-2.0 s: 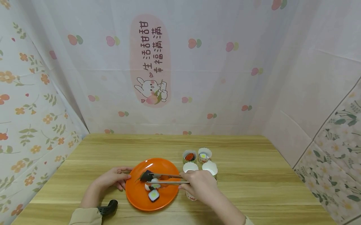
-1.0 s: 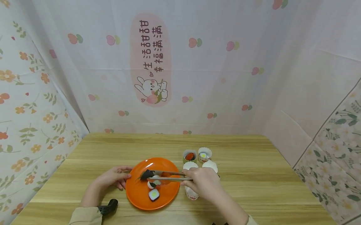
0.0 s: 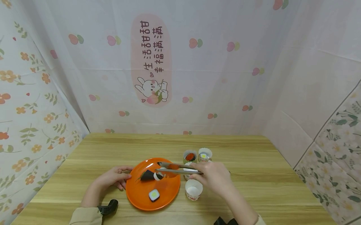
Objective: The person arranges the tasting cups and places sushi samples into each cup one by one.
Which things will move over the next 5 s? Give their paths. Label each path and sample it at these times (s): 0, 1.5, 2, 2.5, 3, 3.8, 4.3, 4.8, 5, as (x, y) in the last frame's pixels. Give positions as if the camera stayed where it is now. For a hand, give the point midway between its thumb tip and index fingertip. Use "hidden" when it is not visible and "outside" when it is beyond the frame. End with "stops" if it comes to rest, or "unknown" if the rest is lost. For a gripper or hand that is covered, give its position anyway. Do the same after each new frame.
metal tongs: (182, 169) (206, 159) (209, 159) (210, 159) (211, 161) (209, 162) (210, 163) (207, 163) (206, 163)
white rice ball with seaweed strip: (160, 174) (182, 163) (186, 164) (189, 166) (190, 167) stops
right hand: (192, 174) (214, 164) (218, 164) (220, 164) (221, 165) (219, 167) (218, 167) (216, 167) (215, 166)

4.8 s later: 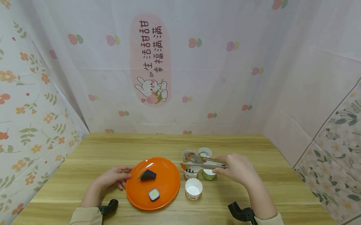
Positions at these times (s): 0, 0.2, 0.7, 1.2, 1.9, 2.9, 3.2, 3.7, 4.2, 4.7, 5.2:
metal tongs: (207, 162) (206, 162) (204, 162) (200, 162) (195, 164) (180, 175) (177, 178) (173, 182) (171, 186) stops
right hand: (216, 166) (215, 166) (212, 166) (208, 166) (202, 168) (190, 178) (188, 182) (183, 184) (181, 188) stops

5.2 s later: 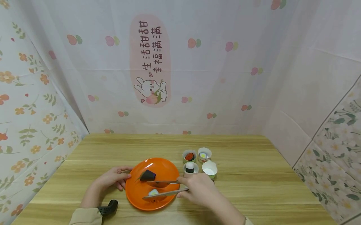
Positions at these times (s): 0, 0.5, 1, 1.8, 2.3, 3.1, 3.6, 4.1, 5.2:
metal tongs: (169, 188) (170, 189) (170, 189) (172, 183) (176, 181) (187, 171) (194, 167) (202, 163) (216, 160)
square sushi roll with yellow center: (153, 195) (154, 194) (154, 194) (156, 189) (160, 186) (170, 176) (177, 170) (184, 166) (200, 162)
right hand: (179, 191) (179, 192) (179, 192) (181, 187) (185, 184) (197, 174) (203, 171) (211, 167) (225, 165)

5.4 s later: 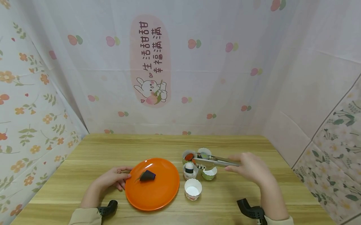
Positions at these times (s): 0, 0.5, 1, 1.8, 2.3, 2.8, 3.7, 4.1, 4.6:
metal tongs: (218, 161) (222, 162) (224, 162) (224, 162) (223, 162) (219, 162) (206, 160) (197, 160) (187, 164)
square sushi roll with yellow center: (201, 162) (205, 164) (207, 166) (207, 169) stops
right hand: (228, 165) (231, 165) (234, 167) (234, 167) (232, 166) (229, 165) (215, 164) (206, 166) (196, 169)

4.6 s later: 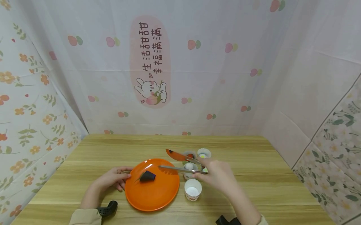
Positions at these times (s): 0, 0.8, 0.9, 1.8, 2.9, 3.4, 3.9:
metal tongs: (187, 164) (172, 171) (171, 171) (166, 175) (164, 178) stops
right hand: (196, 169) (182, 176) (180, 176) (173, 176) (171, 181) stops

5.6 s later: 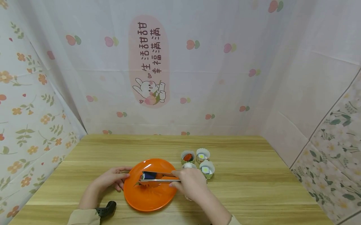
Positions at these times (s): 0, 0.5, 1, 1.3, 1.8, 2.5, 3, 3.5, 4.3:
metal tongs: (165, 178) (165, 177) (166, 177) (167, 175) (171, 173) (176, 171) (183, 173) (192, 173) (204, 175)
dark seaweed cone hand roll: (148, 177) (148, 176) (149, 176) (151, 174) (154, 171) (159, 170) (164, 171) (173, 172) (184, 173)
right hand: (172, 181) (173, 180) (174, 180) (177, 178) (180, 177) (186, 175) (194, 175) (202, 176) (214, 178)

